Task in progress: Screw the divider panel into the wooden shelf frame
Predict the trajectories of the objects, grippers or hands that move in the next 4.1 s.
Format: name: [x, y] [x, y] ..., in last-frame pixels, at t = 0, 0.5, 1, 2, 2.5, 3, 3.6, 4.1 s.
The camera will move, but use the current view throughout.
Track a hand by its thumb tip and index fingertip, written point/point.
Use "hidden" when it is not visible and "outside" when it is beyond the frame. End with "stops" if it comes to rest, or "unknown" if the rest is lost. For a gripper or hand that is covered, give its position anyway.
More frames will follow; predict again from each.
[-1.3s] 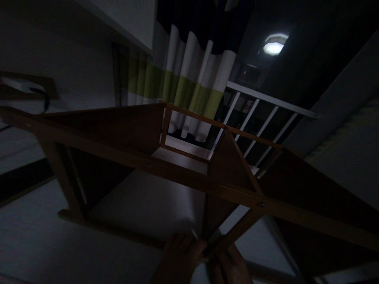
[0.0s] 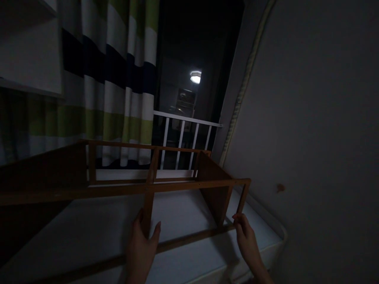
wooden shelf frame: [148, 199] [149, 198] [148, 205] [149, 216] [148, 218] [148, 216] [144, 222] [144, 215]
left hand: [158, 219]/[144, 211] [151, 222]/[147, 215] [148, 231]/[145, 222] [147, 253]/[145, 239] [153, 246]/[146, 239] [151, 237]/[143, 233] [146, 245]/[137, 239] unknown
right hand: [237, 223]/[234, 219] [224, 227]/[221, 212] [234, 229]/[224, 219] [247, 264]/[237, 245] [240, 260]/[237, 262] [241, 259]/[237, 264] [242, 269]/[235, 270] [254, 274]/[244, 269]

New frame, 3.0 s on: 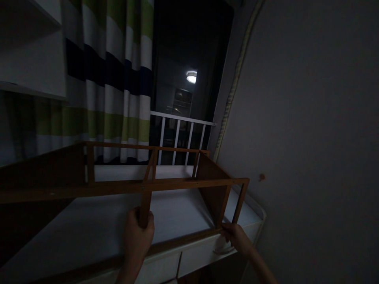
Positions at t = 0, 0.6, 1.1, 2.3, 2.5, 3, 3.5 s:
right hand: [223, 232]/[221, 236] [223, 237]/[218, 240] [232, 240]/[225, 239] [223, 236]/[220, 238] stops

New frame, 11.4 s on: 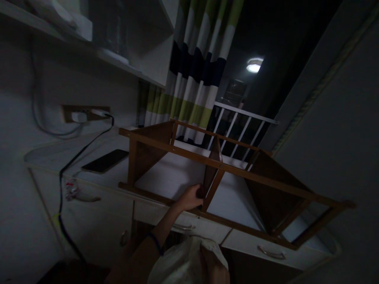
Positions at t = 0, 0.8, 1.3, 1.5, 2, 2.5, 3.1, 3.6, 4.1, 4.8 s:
right hand: [208, 261]/[199, 246] [204, 231]/[195, 227] [200, 226]/[193, 225] [199, 225]/[198, 224] [200, 227]/[199, 229] [198, 233]/[193, 224] [198, 227]/[196, 224] [202, 221]/[201, 224] [201, 224]/[204, 226] [198, 224]/[196, 227]

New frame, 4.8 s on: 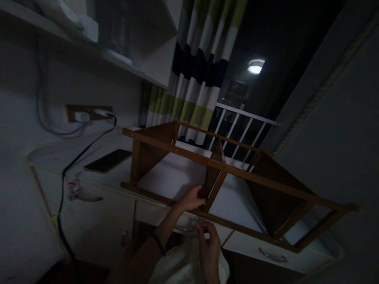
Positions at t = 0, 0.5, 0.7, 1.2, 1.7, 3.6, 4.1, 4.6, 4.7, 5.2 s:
small metal hex key: [199, 221] [197, 220] [198, 219] [199, 220] [199, 220] hidden hidden [201, 230] [202, 231] hidden
left hand: [204, 201]/[206, 197] [204, 201]/[206, 197] [205, 201]/[206, 197] [205, 201]/[206, 197] [206, 200]/[206, 197] [177, 213]/[178, 213] [194, 218]/[197, 221] [199, 217]/[202, 220] [199, 217]/[202, 220] [200, 220]/[202, 222]
right hand: [200, 226]/[198, 228] [199, 224]/[197, 221] [199, 223]/[196, 221] [200, 224]/[205, 215] [198, 223]/[200, 216] [203, 213]/[197, 224] unknown

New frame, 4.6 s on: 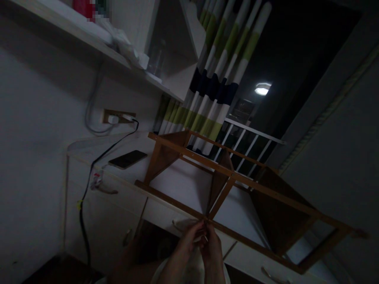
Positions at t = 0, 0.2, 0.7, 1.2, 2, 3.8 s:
small metal hex key: [205, 234] [206, 235] hidden hidden [208, 225] [207, 225]
right hand: [208, 224]/[204, 227] [207, 224]/[205, 227] [207, 224]/[206, 236] [217, 227]/[214, 240] [212, 224]/[210, 210] [215, 240]/[211, 229]

